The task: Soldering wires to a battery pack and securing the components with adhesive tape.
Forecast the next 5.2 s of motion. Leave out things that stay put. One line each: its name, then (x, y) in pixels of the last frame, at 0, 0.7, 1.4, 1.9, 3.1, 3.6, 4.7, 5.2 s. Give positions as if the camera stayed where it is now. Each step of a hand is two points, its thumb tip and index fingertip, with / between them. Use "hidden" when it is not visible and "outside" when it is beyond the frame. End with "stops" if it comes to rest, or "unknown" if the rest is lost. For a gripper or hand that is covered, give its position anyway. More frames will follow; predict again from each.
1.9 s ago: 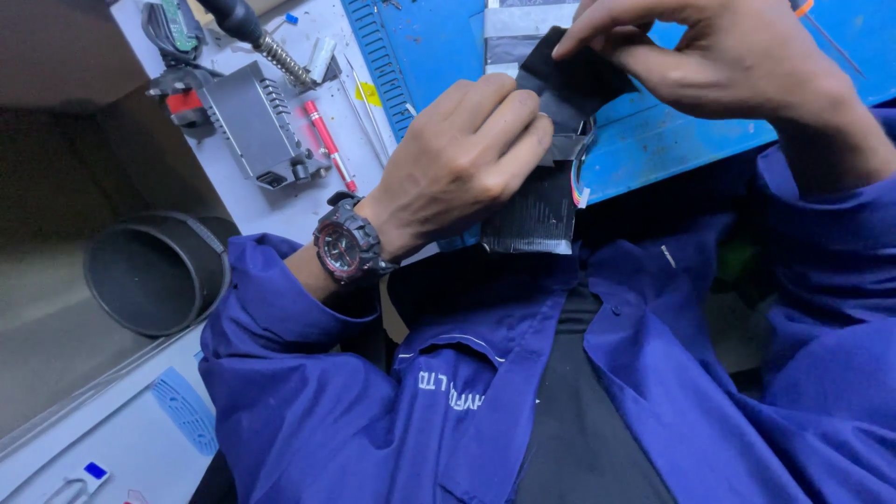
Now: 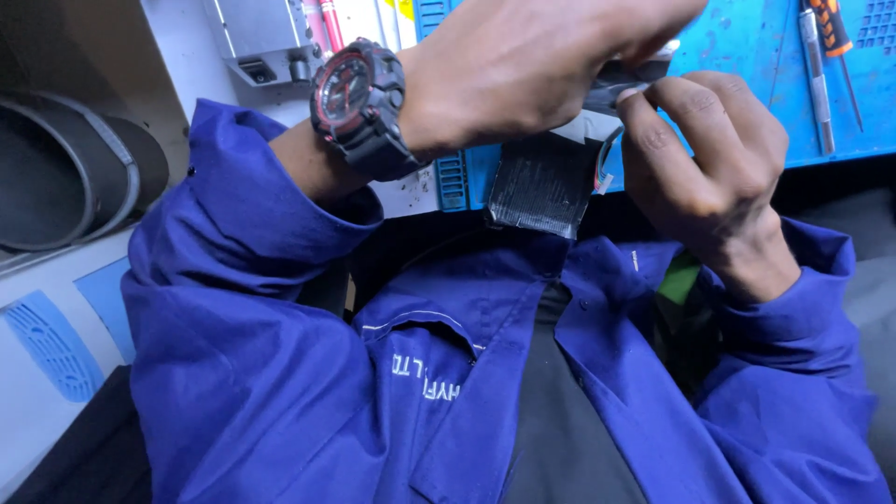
black adhesive tape sheet: (616, 87) (612, 94) (619, 84) (608, 89) (614, 80) (613, 77) (601, 81) (599, 75)
left hand: (589, 73)/(631, 54) (582, 63)/(579, 85) (597, 55)/(593, 64) (609, 68)/(604, 54) (678, 77)/(653, 40) (659, 90)/(664, 37) (639, 78)/(636, 41) (635, 24)/(617, 32)
right hand: (648, 104)/(626, 97) (614, 98)/(596, 97) (667, 113)/(630, 101) (650, 116)/(632, 112) (635, 147)/(631, 142) (656, 164)/(624, 144) (604, 158)/(624, 117) (607, 158)/(624, 118)

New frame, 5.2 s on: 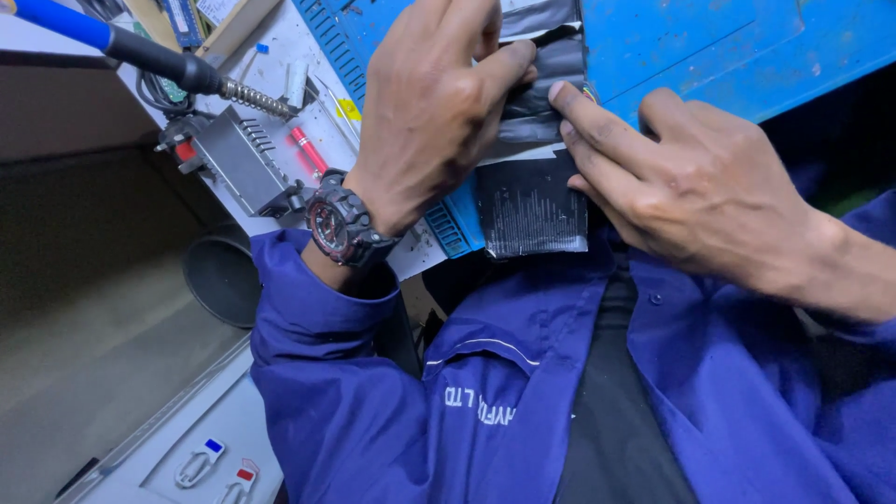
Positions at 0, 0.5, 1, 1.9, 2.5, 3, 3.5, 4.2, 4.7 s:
left hand: (524, 48)/(509, 64) (563, 79)/(566, 35) (536, 75)/(573, 1) (485, 140)/(535, 83) (488, 138)/(532, 90) (484, 143)/(527, 82) (528, 104)/(538, 74) (526, 94)/(568, 56) (517, 107)/(574, 54)
right hand: (571, 171)/(577, 123) (574, 167)/(610, 156) (570, 173)/(575, 126) (588, 164)/(553, 132) (609, 149)/(529, 130) (624, 142)/(552, 126) (586, 127)/(563, 111) outside outside

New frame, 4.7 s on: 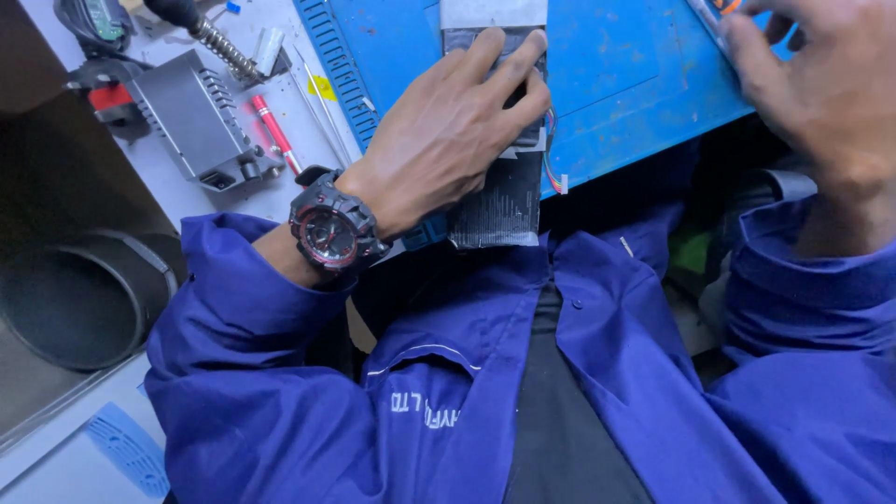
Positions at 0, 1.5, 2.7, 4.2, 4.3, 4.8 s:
silver craft knife: (708, 20) (585, 50) (558, 37) (577, 34) (571, 42) (566, 53)
left hand: (481, 121)/(536, 81) (515, 110)/(538, 59) (520, 111)/(533, 57) (513, 107)/(538, 56) stops
right hand: (717, 34)/(740, 33) (603, 50)/(591, 44) (575, 32)/(562, 34) (591, 32)/(581, 35) (588, 36)/(578, 38) (582, 43)/(573, 47)

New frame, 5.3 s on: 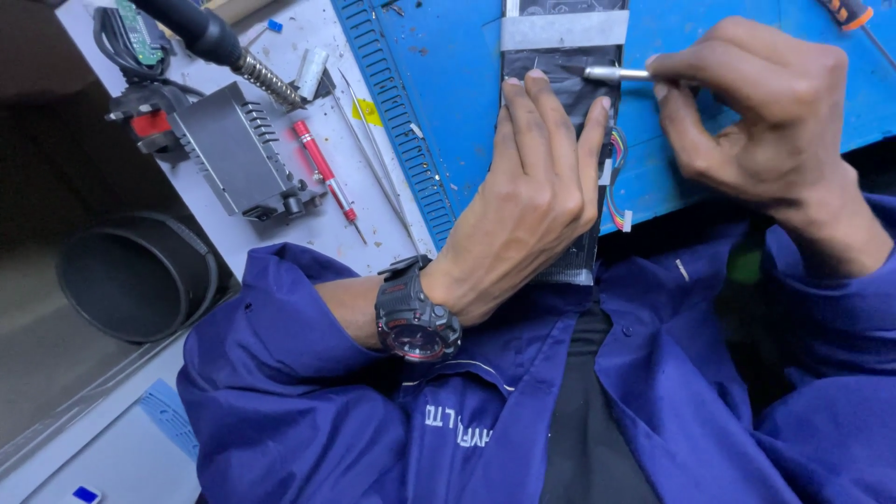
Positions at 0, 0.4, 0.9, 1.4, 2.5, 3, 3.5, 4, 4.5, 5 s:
silver craft knife: (650, 74) (675, 76) (682, 68) (666, 96) (659, 62) (649, 68) (638, 79) (624, 82) (629, 60) (650, 76)
left hand: (580, 148)/(611, 87) (583, 148)/(611, 86) (581, 145)/(611, 86) (556, 116)/(534, 105) (571, 144)/(562, 112) (574, 131)/(556, 109) (577, 127)/(555, 106) (572, 138)/(559, 108) (574, 133)/(556, 108) (576, 124)/(556, 105)
right hand: (679, 62)/(664, 65) (702, 74)/(693, 79) (705, 68)/(695, 74) (660, 86)/(670, 94) (657, 53)/(667, 60) (643, 56)/(652, 64) (627, 65)/(642, 69) (616, 65)/(631, 68) (620, 53)/(635, 56) (639, 65)/(655, 72)

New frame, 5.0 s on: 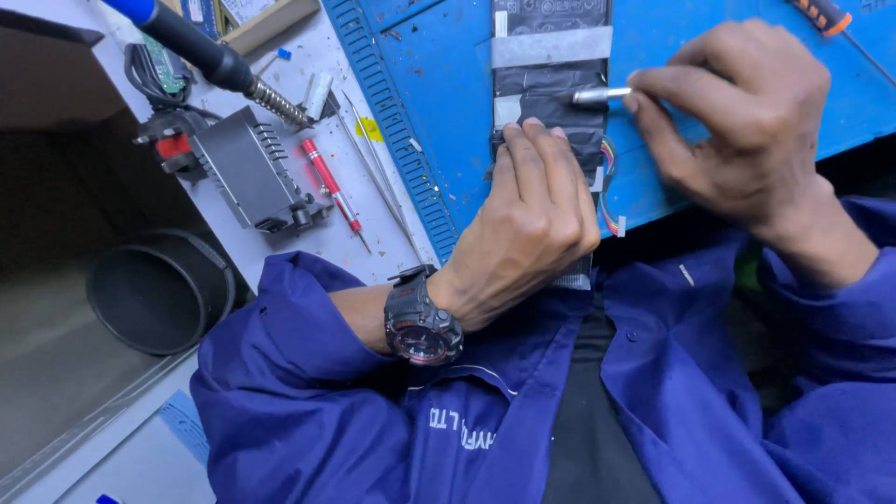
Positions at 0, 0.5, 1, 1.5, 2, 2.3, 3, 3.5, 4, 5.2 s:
silver craft knife: (636, 90) (646, 85) (668, 69) (700, 61) (692, 60) (727, 59) (645, 157) (628, 160) (629, 166) (595, 152)
left hand: (560, 136)/(541, 119) (557, 141)/(543, 121) (557, 147)/(548, 124) (560, 127)/(584, 78) (534, 99)/(589, 75) (536, 100)/(589, 77) (529, 132)/(569, 87) (534, 165)/(525, 190) (586, 274)/(543, 179) (597, 273)/(520, 188)
right hand: (624, 79)/(640, 86) (637, 74)/(652, 81) (665, 56)/(678, 65) (704, 56)/(719, 71) (699, 60)/(729, 67) (707, 55)/(748, 82) (650, 143)/(645, 144) (661, 144)/(620, 151) (672, 157)/(625, 156) (622, 141)/(587, 146)

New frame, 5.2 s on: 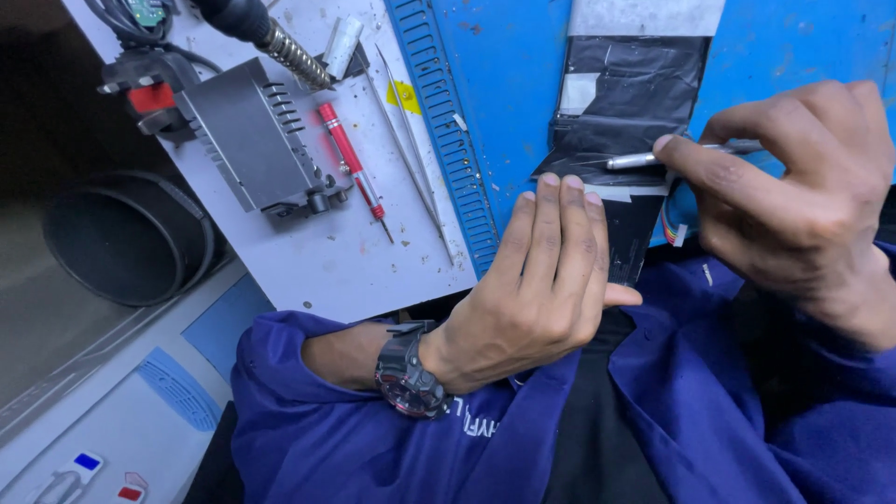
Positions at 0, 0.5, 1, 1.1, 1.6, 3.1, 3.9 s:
silver craft knife: (672, 154) (676, 156) (680, 164) (678, 166) (678, 172) (759, 179) (689, 198)
left hand: (659, 296)/(587, 193) (665, 294)/(593, 202) (663, 300)/(592, 255) (664, 300)/(593, 254) (659, 290)/(623, 183) (655, 292)/(655, 192) (657, 303)/(648, 193)
right hand: (708, 145)/(662, 145) (719, 151)/(667, 144) (746, 160)/(670, 154) (751, 162)/(673, 156) (742, 165)/(670, 160) (793, 173)/(770, 161) (699, 219)/(688, 180)

